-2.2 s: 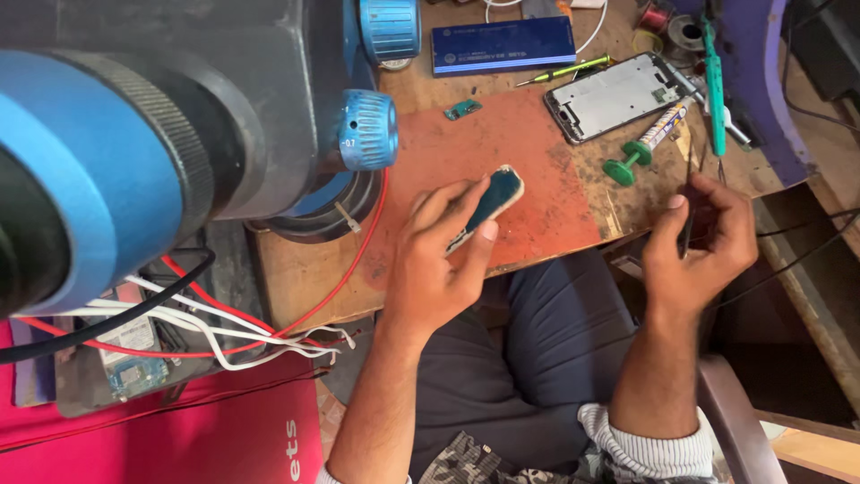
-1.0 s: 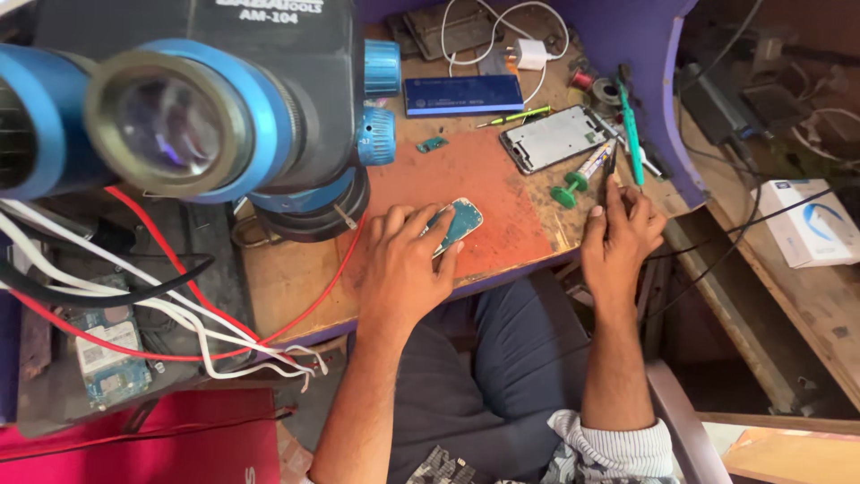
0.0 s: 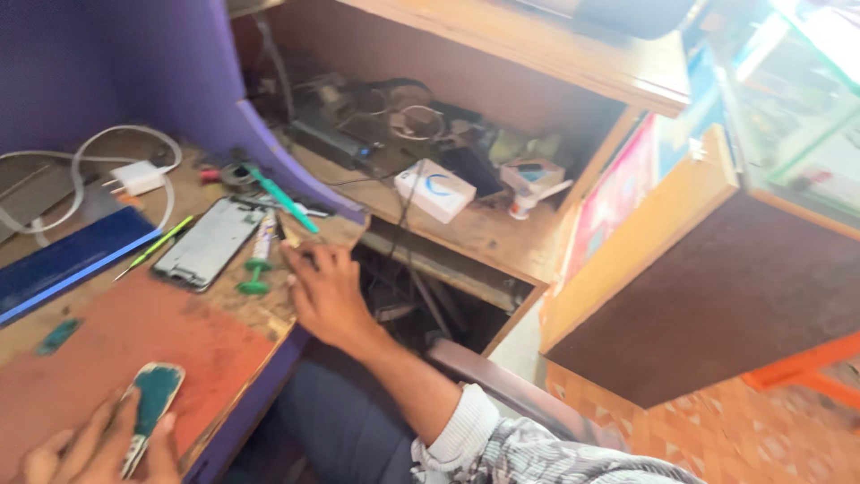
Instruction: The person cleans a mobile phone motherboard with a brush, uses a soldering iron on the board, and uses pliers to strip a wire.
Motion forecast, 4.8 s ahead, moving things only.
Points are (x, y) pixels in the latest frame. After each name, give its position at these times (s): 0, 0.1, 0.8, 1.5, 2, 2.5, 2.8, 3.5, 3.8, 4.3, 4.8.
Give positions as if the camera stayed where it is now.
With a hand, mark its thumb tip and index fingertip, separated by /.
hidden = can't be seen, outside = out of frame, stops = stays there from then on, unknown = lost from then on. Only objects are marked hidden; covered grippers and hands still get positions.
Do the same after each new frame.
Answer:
teal phone motherboard: (148, 410) (148, 412) (124, 395) (124, 391) (118, 386) (126, 385) stops
left hand: (153, 419)/(124, 402) (153, 421)/(123, 403) (147, 407)/(99, 383) (149, 405)/(104, 380) (149, 401)/(101, 377) (152, 399)/(107, 375) (158, 407)/(106, 376) (152, 406)/(99, 384) (157, 405)/(101, 382) (153, 407)/(101, 383) (149, 407)/(98, 383)

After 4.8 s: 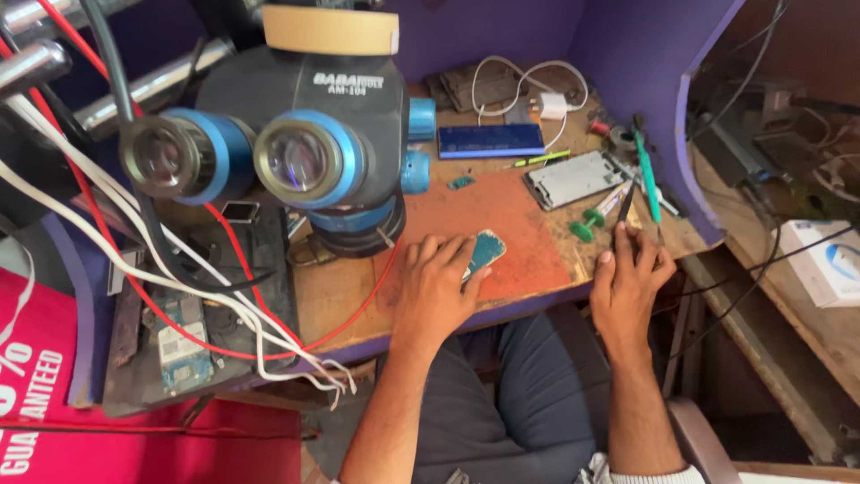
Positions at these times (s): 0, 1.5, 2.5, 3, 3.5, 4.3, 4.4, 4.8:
right hand: (605, 257)/(616, 228) (605, 256)/(613, 227) (606, 257)/(615, 226) (603, 256)/(612, 229) (603, 258)/(611, 229) (530, 236)/(530, 208) (499, 211)/(496, 188) (429, 194)/(399, 175)

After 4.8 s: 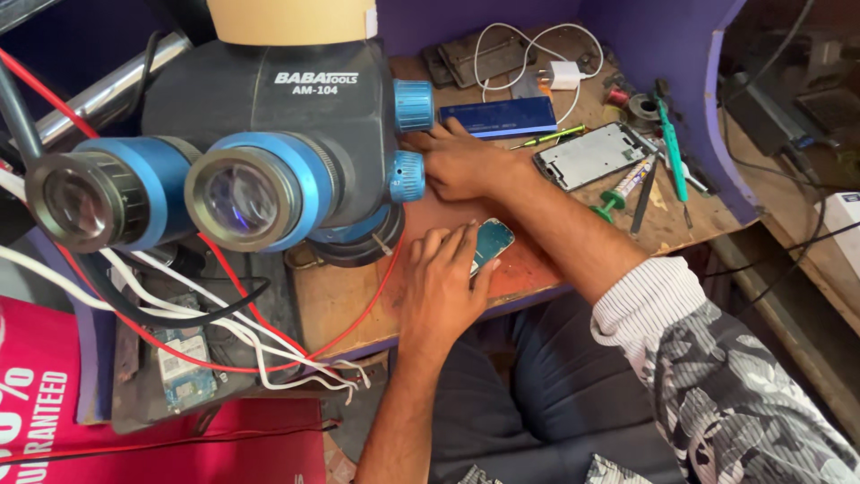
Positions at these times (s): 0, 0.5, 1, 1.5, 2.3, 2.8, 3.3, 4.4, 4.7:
teal phone motherboard: (488, 245) (486, 245) (485, 243) (478, 237) (364, 236) (292, 235) stops
blue-handled cutting pliers: hidden hidden hidden (473, 136) (512, 221) (506, 232) (506, 232) (501, 238) (493, 237)
left hand: (494, 265)/(473, 221) (494, 263)/(472, 221) (494, 260)/(470, 219) (487, 255)/(462, 216) (362, 204)/(343, 187) (408, 198)/(393, 168) (457, 175)/(454, 160) (456, 247)/(456, 231) (450, 249)/(449, 248)
right hand: (434, 180)/(402, 161) (405, 169)/(401, 156) (427, 155)/(420, 137) (500, 121)/(504, 116) (552, 241)/(557, 229) (525, 267)/(533, 222) (559, 259)/(546, 229) (505, 277)/(505, 209) (505, 267)/(502, 218)

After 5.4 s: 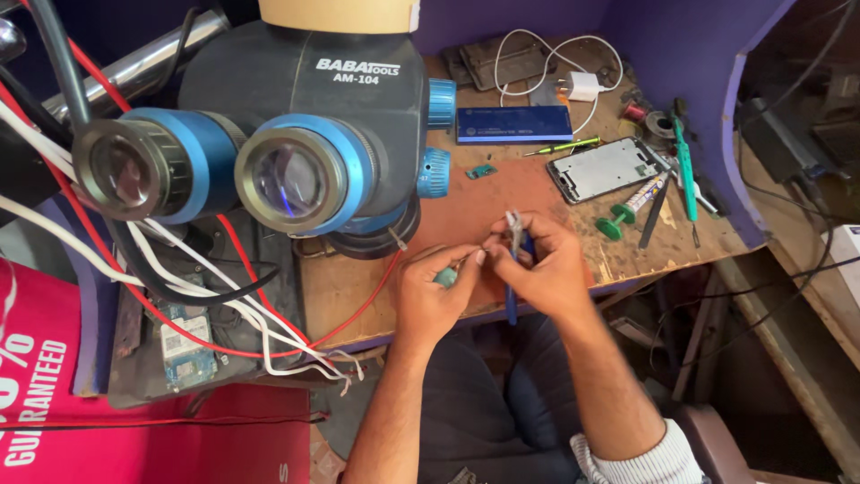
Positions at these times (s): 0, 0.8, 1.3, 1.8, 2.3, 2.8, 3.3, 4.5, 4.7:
blue-handled cutting pliers: (515, 255) (546, 233) (542, 249) (537, 256) (583, 247) (533, 273) (540, 293) (547, 311) (549, 308)
mint-green desoldering wick spool: (446, 277) (434, 270) (434, 274) (431, 281) (455, 247) (437, 261) (450, 273) (480, 315) (479, 314)
left hand: (477, 251)/(474, 243) (467, 248)/(465, 252) (463, 251)/(467, 244) (422, 250)/(454, 241) (475, 259)/(466, 224) (464, 252)/(463, 234) (486, 256)/(482, 252) (517, 294)/(499, 275) (517, 294)/(499, 276)
right hand: (492, 249)/(497, 227) (517, 251)/(543, 192) (535, 254)/(536, 222) (555, 305)/(543, 229) (568, 283)/(583, 225) (531, 310)/(525, 256) (545, 319)/(529, 272) (545, 327)/(533, 297) (549, 323)/(536, 298)

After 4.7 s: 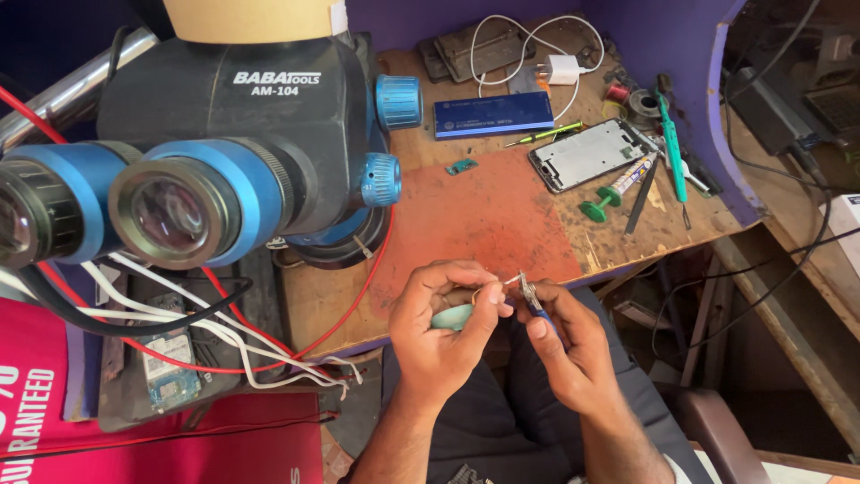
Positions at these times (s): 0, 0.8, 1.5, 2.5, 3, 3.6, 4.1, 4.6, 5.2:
left hand: (492, 294)/(472, 276) (497, 288)/(496, 277) (498, 289)/(496, 284) (501, 289)/(500, 280) (493, 285)/(493, 283) stops
right hand: (532, 321)/(520, 294) (529, 321)/(517, 319) (525, 330)/(517, 286) (526, 321)/(513, 314) (529, 329)/(518, 287) (519, 330)/(512, 296) (518, 328)/(510, 298) (518, 328)/(511, 305) (547, 321)/(512, 341)

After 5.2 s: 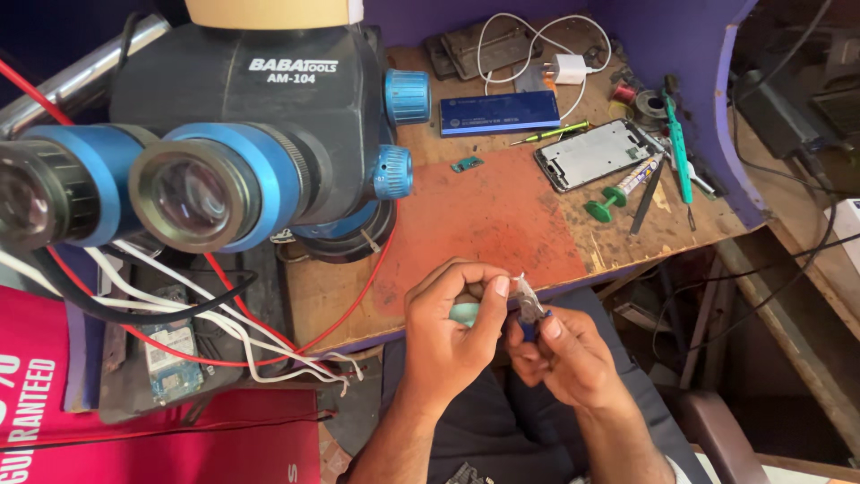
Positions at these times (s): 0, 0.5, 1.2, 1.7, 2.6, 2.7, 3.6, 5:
right hand: (554, 319)/(518, 339) (542, 339)/(503, 302) (537, 332)/(511, 301) (545, 322)/(522, 328) (573, 312)/(521, 323) (559, 325)/(513, 307) (533, 325)/(515, 303) (533, 321)/(519, 302)

